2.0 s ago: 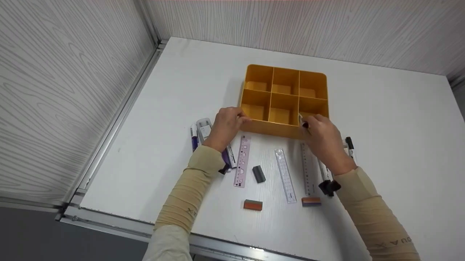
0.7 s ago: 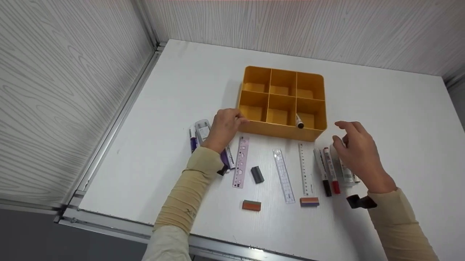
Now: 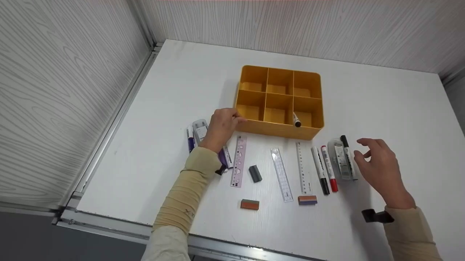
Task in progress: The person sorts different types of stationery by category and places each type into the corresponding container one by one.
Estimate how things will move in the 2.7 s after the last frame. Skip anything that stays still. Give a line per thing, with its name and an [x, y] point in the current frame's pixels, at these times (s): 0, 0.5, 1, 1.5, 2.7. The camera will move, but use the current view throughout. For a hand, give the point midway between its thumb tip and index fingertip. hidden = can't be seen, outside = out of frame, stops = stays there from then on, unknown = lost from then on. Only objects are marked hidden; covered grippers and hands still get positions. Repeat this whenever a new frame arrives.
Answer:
black and white marker: [349, 157] [349, 157] [350, 156] [350, 156] [356, 145]
right hand: [353, 144] [353, 159] [352, 163] [352, 165] [360, 153]

